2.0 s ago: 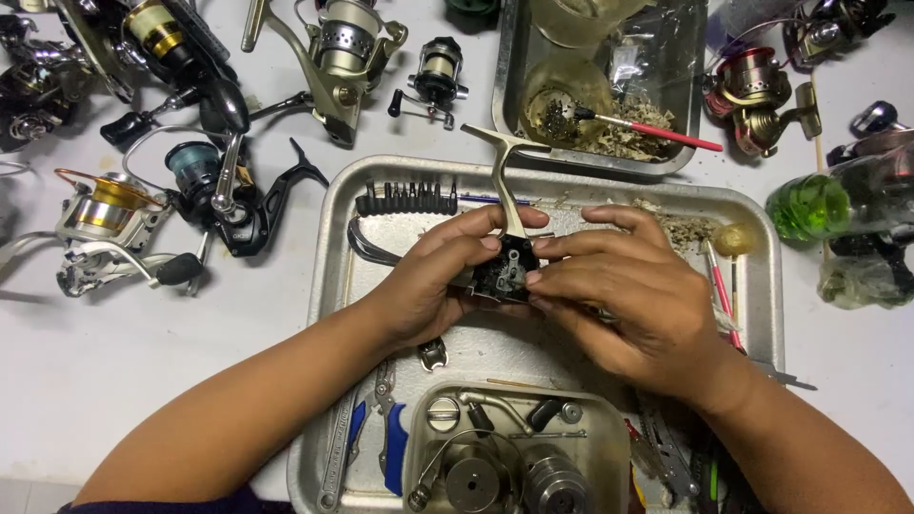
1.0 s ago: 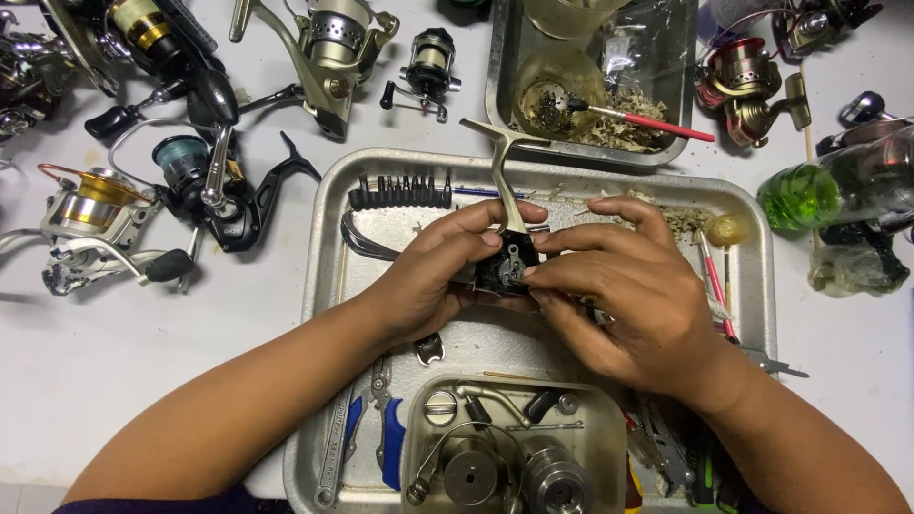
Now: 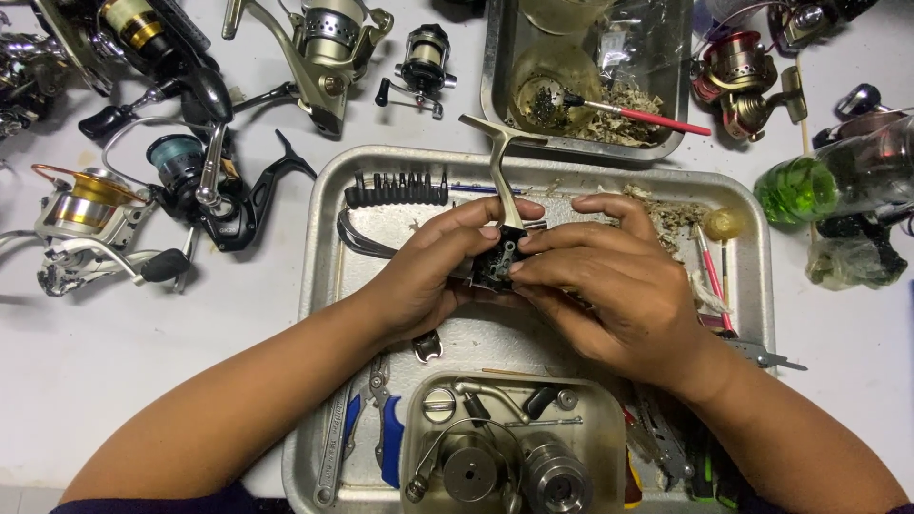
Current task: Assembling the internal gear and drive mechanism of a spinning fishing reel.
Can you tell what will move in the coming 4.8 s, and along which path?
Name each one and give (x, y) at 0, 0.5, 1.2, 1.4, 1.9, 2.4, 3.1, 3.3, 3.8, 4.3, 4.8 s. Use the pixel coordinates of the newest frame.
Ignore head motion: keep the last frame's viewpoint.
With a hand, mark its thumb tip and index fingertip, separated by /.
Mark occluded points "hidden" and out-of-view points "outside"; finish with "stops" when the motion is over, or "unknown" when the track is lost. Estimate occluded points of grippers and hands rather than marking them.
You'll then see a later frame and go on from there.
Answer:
right hand: (519, 284)/(520, 279) (535, 274)/(538, 267) (528, 264)/(532, 262) (522, 271)/(528, 267) (523, 280)/(527, 276) (520, 279)/(520, 278) (522, 286)/(523, 289) (533, 287)/(536, 280) stops

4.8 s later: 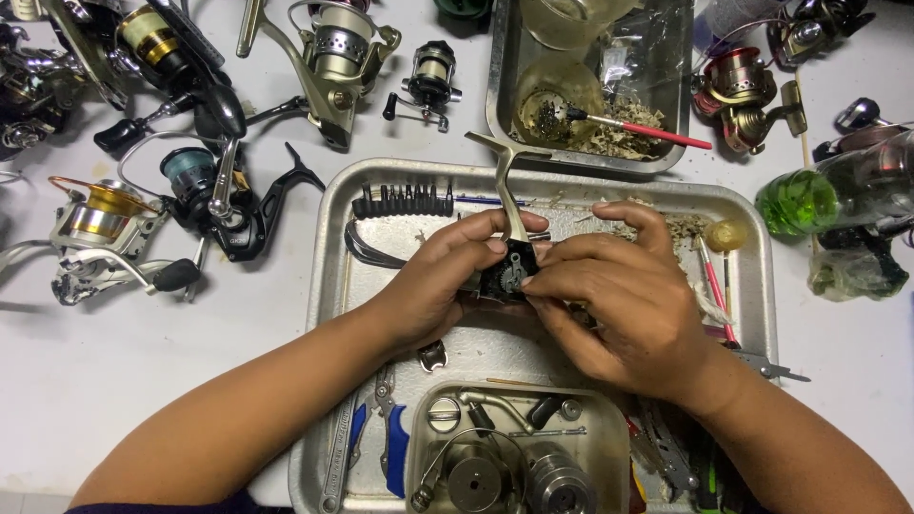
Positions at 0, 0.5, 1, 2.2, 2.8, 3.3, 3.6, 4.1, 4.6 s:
left hand: (506, 249)/(542, 226) (504, 244)/(541, 221) (505, 244)/(541, 222) (502, 236)/(537, 214) stops
right hand: (534, 294)/(534, 293) (533, 290)/(537, 289) (553, 287)/(552, 285) (540, 287)/(541, 285) (540, 283)/(543, 281) (529, 294)/(534, 294) (533, 285)/(534, 293) (535, 296)/(536, 292) (535, 274)/(540, 266)

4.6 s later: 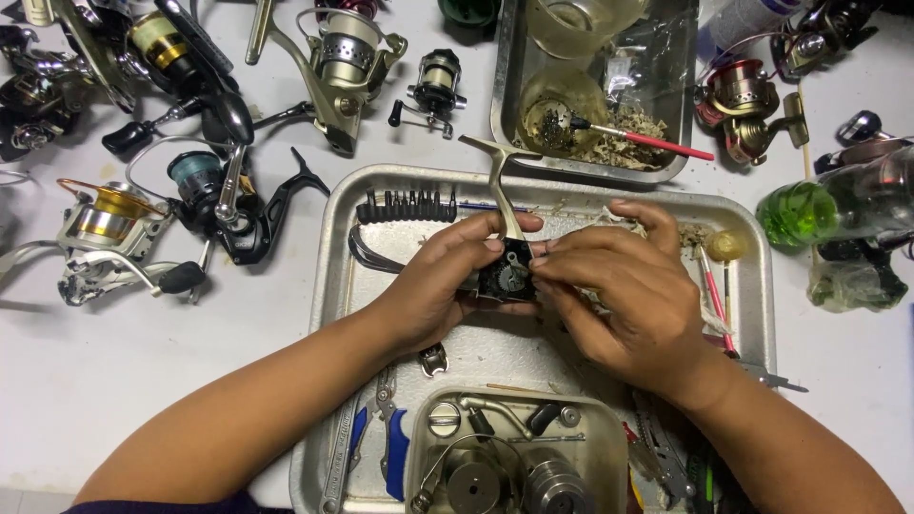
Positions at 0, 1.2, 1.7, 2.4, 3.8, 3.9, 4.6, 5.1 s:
right hand: (537, 284)/(542, 277) (534, 286)/(537, 278) (517, 302)/(518, 295) (525, 291)/(526, 286) (529, 296)/(532, 288) (528, 297)/(530, 289) (523, 294)/(525, 289) (532, 286)/(535, 278)

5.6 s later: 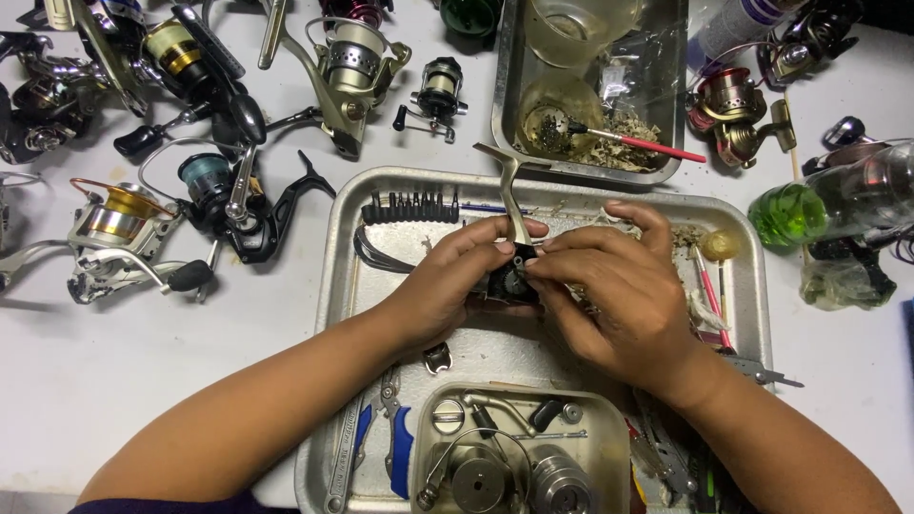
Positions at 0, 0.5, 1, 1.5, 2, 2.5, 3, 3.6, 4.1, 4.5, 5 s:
black reel body with silver stem: (511, 270) (510, 269) (511, 269) (513, 270) (508, 267) (511, 265) (508, 262) (508, 257) stops
left hand: (515, 243)/(547, 230) (513, 247)/(546, 230) (514, 246)/(548, 228) (517, 245)/(547, 228) (512, 242)/(545, 226) (507, 237)/(539, 224) (503, 233)/(535, 219) (500, 228)/(533, 212) stops
right hand: (534, 274)/(534, 272) (523, 286)/(525, 287) (526, 280)/(530, 277) (532, 282)/(534, 276) (520, 304)/(518, 298) (546, 287)/(546, 284) (541, 288)/(543, 281) (559, 285)/(551, 274) (553, 282)/(552, 264) (558, 277)/(556, 259) (567, 264)/(574, 250)

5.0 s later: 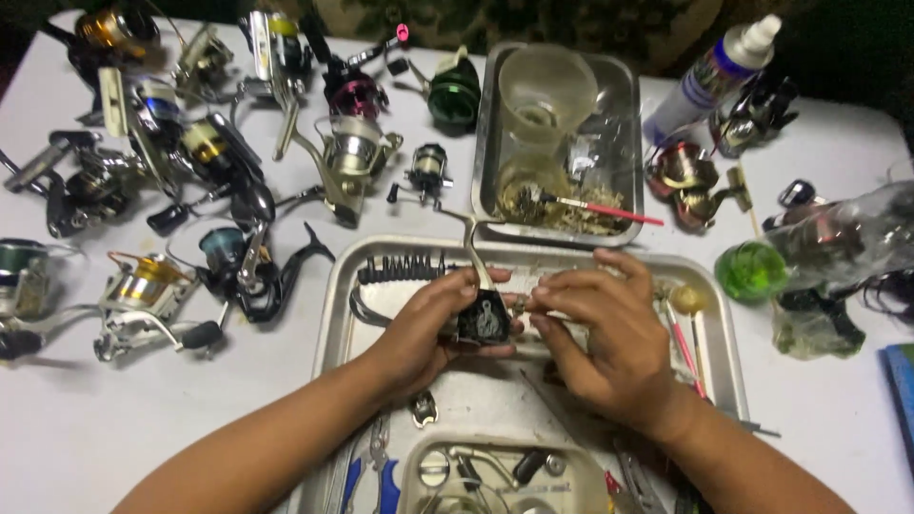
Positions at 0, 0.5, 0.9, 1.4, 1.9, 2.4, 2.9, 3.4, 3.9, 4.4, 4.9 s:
left hand: (475, 287)/(507, 279) (480, 296)/(508, 281) (483, 298)/(514, 282) stops
right hand: (535, 323)/(540, 310) (499, 337)/(502, 327) (495, 336)/(496, 325) (498, 334)/(502, 321) (498, 330)/(501, 321) (490, 345)/(489, 340) (504, 331)/(508, 320) (498, 329)/(500, 324) (493, 332)/(494, 327) (518, 314)/(527, 309) (502, 339)/(507, 322)

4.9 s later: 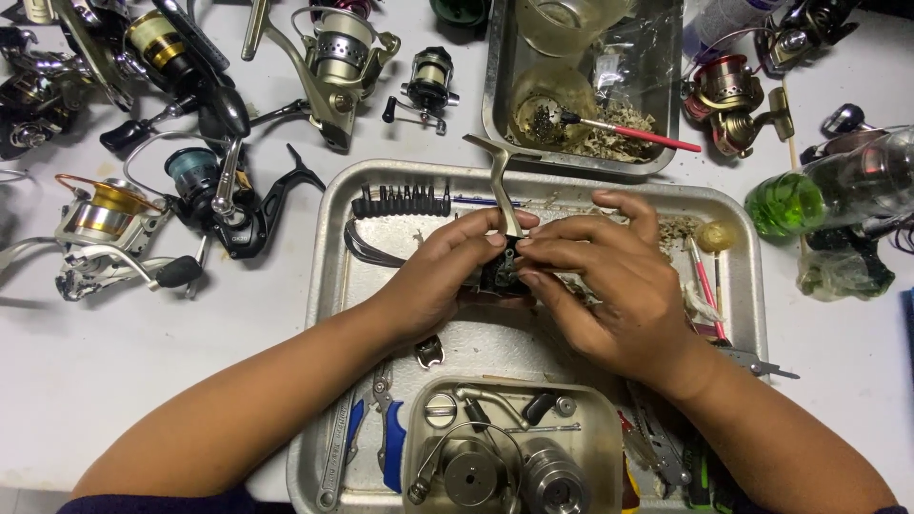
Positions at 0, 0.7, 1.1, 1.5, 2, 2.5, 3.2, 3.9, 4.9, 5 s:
right hand: (520, 277)/(527, 258) (522, 260)/(527, 248) (513, 277)/(516, 264) (518, 271)/(519, 250) (523, 276)/(532, 256) (510, 278)/(513, 261) (508, 284)/(510, 275) (509, 282)/(510, 269) (517, 278)/(520, 263) (515, 279)/(516, 263)

